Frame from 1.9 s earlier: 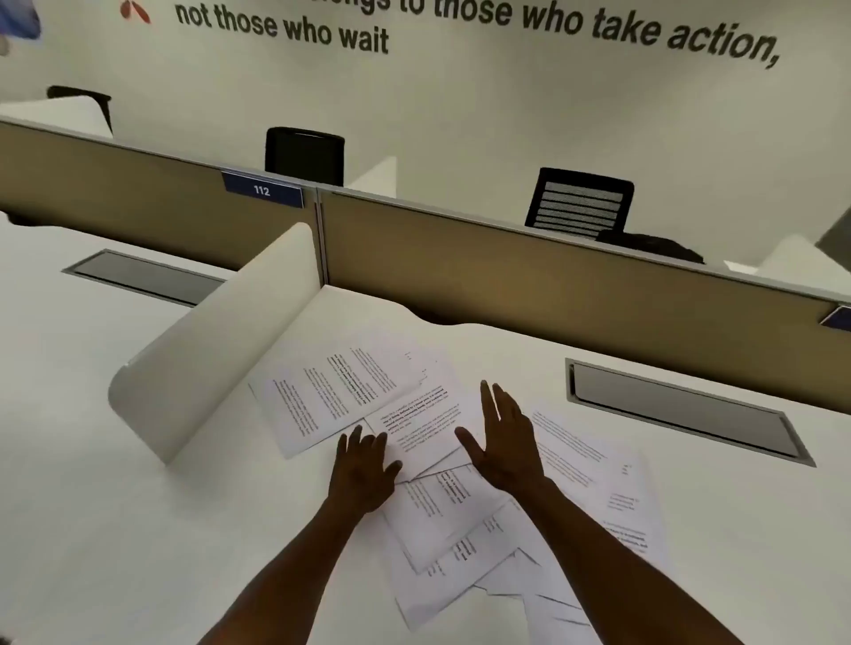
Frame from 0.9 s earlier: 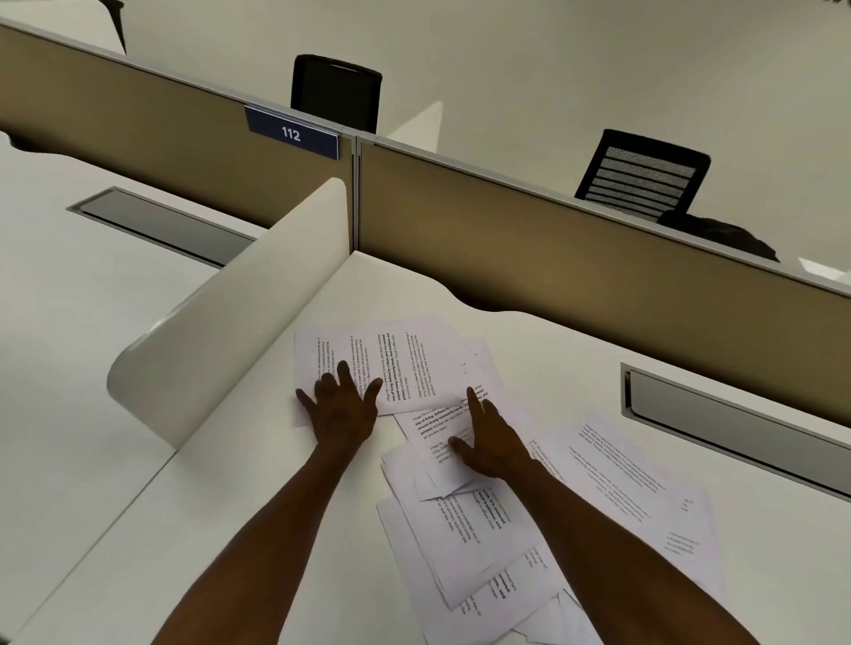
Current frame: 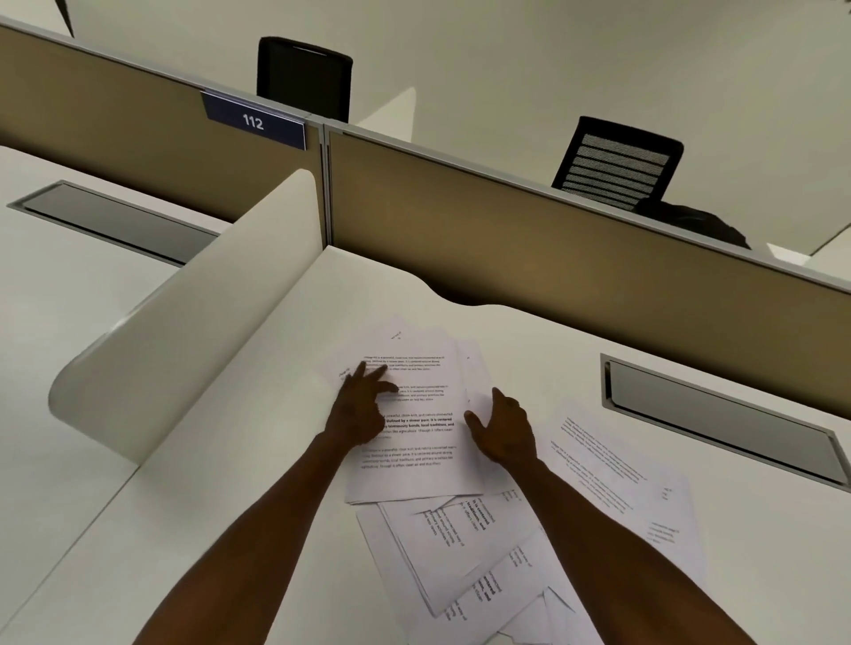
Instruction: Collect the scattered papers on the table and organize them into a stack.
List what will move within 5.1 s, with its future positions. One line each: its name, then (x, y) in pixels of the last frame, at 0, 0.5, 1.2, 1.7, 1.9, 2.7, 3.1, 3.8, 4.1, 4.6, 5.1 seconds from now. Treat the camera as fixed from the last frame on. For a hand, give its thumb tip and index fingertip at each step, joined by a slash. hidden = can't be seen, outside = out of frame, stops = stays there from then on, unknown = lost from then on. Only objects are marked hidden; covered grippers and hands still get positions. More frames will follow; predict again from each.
stack of printed white papers: (410, 419) (421, 419) (443, 439) (469, 482) (468, 488) (443, 480) (445, 498) (507, 513) (507, 529) (514, 542) (549, 571)
left hand: (375, 411)/(393, 387) (381, 399)/(345, 386) (397, 397)/(393, 396) (408, 441)/(390, 413) (410, 438)/(399, 412) (423, 443)/(391, 404) (432, 463)/(405, 418) (474, 468)/(467, 440) (469, 478)/(455, 447) (480, 478)/(467, 449) (434, 486)/(406, 426)
right hand: (469, 414)/(499, 390) (452, 426)/(489, 394) (479, 433)/(480, 422) (511, 468)/(515, 462) (517, 476)/(521, 474) (506, 491)/(505, 456) (483, 488)/(496, 469) (546, 533)/(555, 498) (572, 535)/(575, 516) (558, 558)/(567, 528) (595, 604)/(611, 571)

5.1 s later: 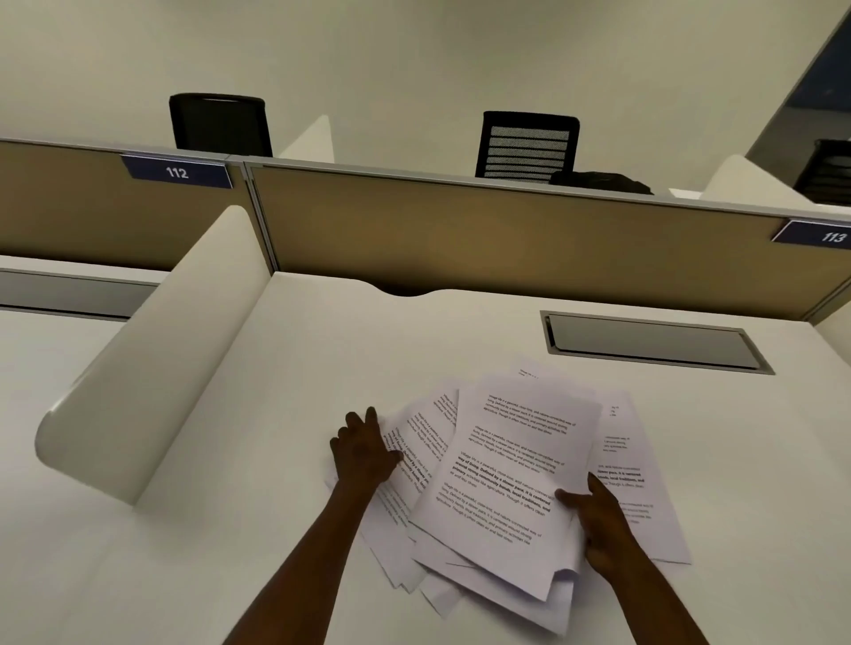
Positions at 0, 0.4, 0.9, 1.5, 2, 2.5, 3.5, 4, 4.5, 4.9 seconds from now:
stack of printed white papers: (508, 479) (516, 481) (515, 484) (519, 485) (523, 489) (522, 494) (541, 485) (542, 499) (651, 509) (541, 487)
left hand: (404, 450)/(368, 409) (384, 442)/(365, 426) (364, 353)/(356, 342) (483, 468)/(454, 441) (410, 466)/(367, 436) (425, 459)/(392, 448) (505, 470)/(491, 463) (495, 461)/(464, 445) (449, 476)/(402, 435) (442, 464)/(408, 451)
right hand: (556, 496)/(563, 467) (563, 499)/(570, 471) (560, 497)/(567, 470) (591, 461)/(581, 457) (582, 498)/(598, 466) (564, 512)/(593, 471) (581, 489)/(584, 467) (578, 512)/(599, 471) (701, 528)/(698, 499) (596, 513)/(593, 483)

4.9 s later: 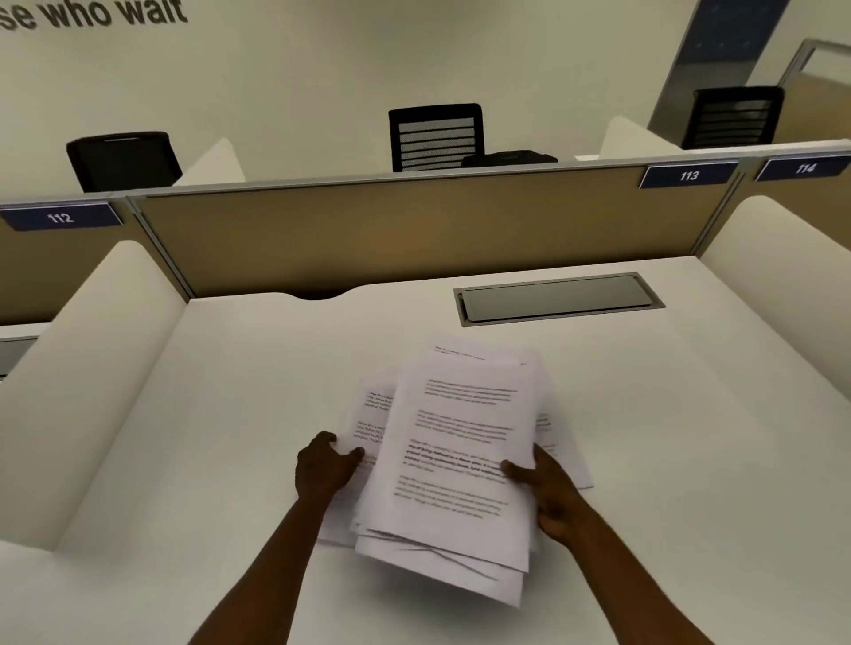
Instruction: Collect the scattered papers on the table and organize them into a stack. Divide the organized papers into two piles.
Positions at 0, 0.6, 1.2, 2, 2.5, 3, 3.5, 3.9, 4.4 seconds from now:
stack of printed white papers: (455, 455) (369, 471) (294, 474) (320, 466) (302, 464) (293, 459) stops
smaller pile of printed white papers: (552, 426) (552, 426) (479, 423) (488, 427) (488, 427) (491, 428) (496, 431) (507, 415) (507, 451)
left hand: (364, 448)/(334, 442) (338, 479)/(319, 460) (259, 485)/(223, 465) (286, 478)/(266, 461) (254, 491)/(242, 460) (355, 451)/(351, 428) (455, 482)/(436, 439) (450, 482)/(438, 442) (447, 481)/(444, 442)
right hand: (498, 469)/(500, 443) (415, 454)/(440, 424) (444, 466)/(459, 448) (365, 517)/(348, 501) (502, 447)/(537, 418) (510, 453)/(549, 420) (525, 422)/(561, 417) (548, 412)/(555, 394) (548, 445)/(550, 426)

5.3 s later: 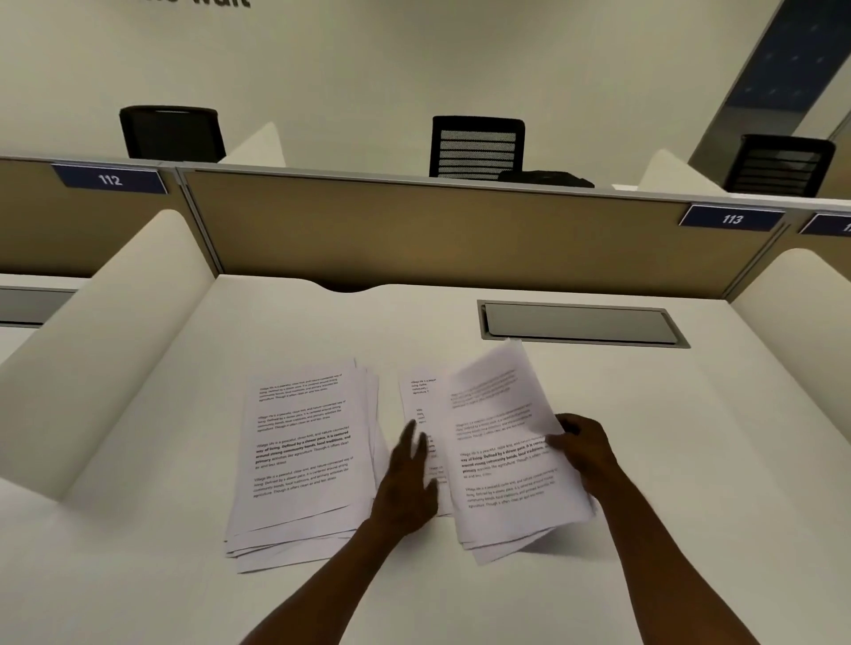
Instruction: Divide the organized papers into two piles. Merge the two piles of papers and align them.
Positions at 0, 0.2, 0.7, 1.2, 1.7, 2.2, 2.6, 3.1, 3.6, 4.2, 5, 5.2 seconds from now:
stack of printed white papers: (303, 446) (303, 446) (303, 446) (303, 446) (303, 446) (303, 446) (303, 446) (303, 446) (303, 446) (311, 444) (321, 451) (333, 420)
smaller pile of printed white papers: (508, 450) (492, 431) (475, 441) (479, 445) (544, 421) (502, 463) (489, 473) (433, 430) (311, 429) hidden hidden hidden
left hand: (437, 477)/(419, 430) (423, 448)/(402, 418) (431, 471)/(420, 428) (432, 471)/(424, 428) (437, 478)/(424, 434) (455, 449)/(421, 420) (453, 455)/(428, 440) (388, 438)/(372, 405) (272, 434)/(262, 415) (281, 436)/(238, 438) (298, 431)/(291, 420) (308, 406)/(308, 395)
right hand: (547, 445)/(542, 429) (527, 439)/(528, 420) (494, 440)/(520, 418) (511, 441)/(517, 424) (574, 446)/(572, 425) (529, 469)/(543, 454) (526, 472)/(532, 451) (476, 426)/(484, 398) (363, 419)/(369, 403) (344, 426)/(374, 403) (367, 434)/(378, 429) (377, 404)/(403, 391)

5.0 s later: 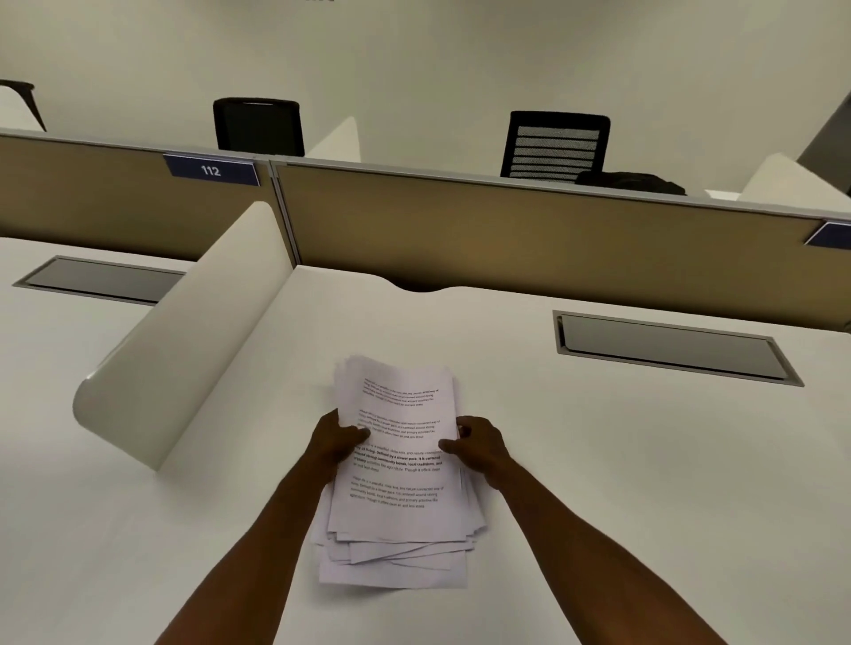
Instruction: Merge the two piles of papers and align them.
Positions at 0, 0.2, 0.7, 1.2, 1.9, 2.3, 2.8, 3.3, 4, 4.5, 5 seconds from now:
stack of printed white papers: (399, 459) (417, 430) (474, 385) (475, 409) (481, 428) (483, 429) (488, 431) (488, 431) (489, 420) (477, 436) (468, 449)
left hand: (373, 433)/(367, 420) (390, 411)/(388, 399) (428, 382)/(422, 362) (445, 419)/(437, 396) (442, 408)/(409, 364) (438, 419)/(418, 377) (445, 431)/(436, 406) (445, 432)/(441, 415) (445, 366)/(441, 374) (404, 407)/(402, 409) (401, 442)/(399, 428)
right hand: (440, 444)/(450, 439) (455, 416)/(478, 403) (527, 370)/(522, 358) (506, 426)/(511, 408) (526, 422)/(541, 392) (524, 428)/(529, 409) (514, 446)/(527, 423) (520, 449)/(528, 433) (541, 423)/(541, 405) (534, 451)/(541, 428) (522, 468)/(533, 444)

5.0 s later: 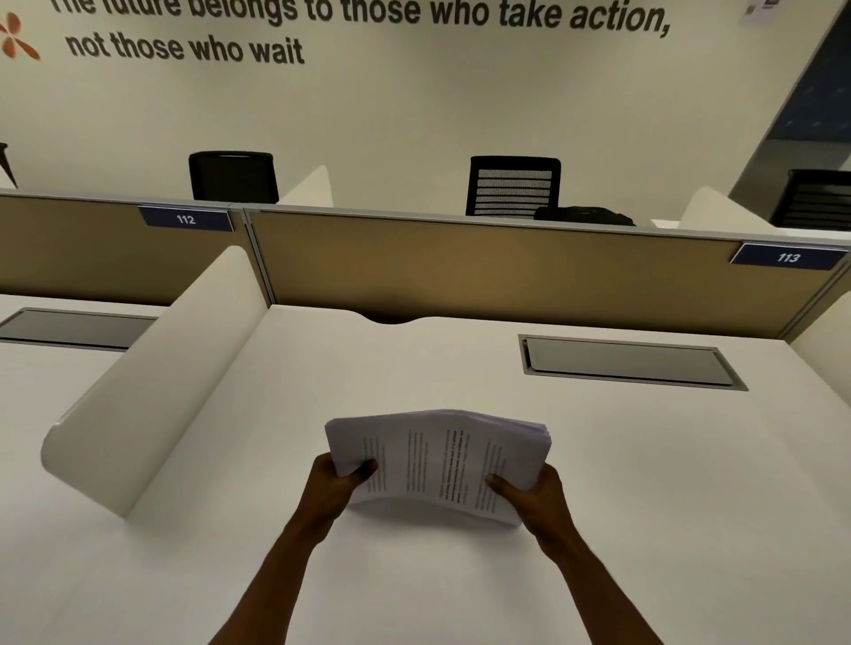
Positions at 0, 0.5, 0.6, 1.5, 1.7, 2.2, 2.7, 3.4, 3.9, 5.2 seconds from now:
stack of printed white papers: (436, 463) (441, 456) (439, 456) (438, 422) (440, 397) (438, 446) (438, 445) (443, 413) (445, 408) (428, 438)
left hand: (374, 464)/(373, 452) (378, 463)/(376, 451) (377, 461)/(374, 450) (414, 390)/(415, 388) (398, 380)/(395, 382) (406, 450)/(402, 442) (402, 456)/(401, 445) (398, 377)/(401, 372) (372, 392)/(373, 386) (360, 456)/(364, 448)
right hand: (490, 479)/(500, 456) (494, 483)/(503, 458) (493, 482)/(501, 458) (501, 406)/(506, 381) (512, 404)/(541, 351) (462, 462)/(466, 443) (461, 475)/(465, 452) (488, 422)/(482, 406) (503, 448)/(504, 420) (490, 466)/(496, 444)

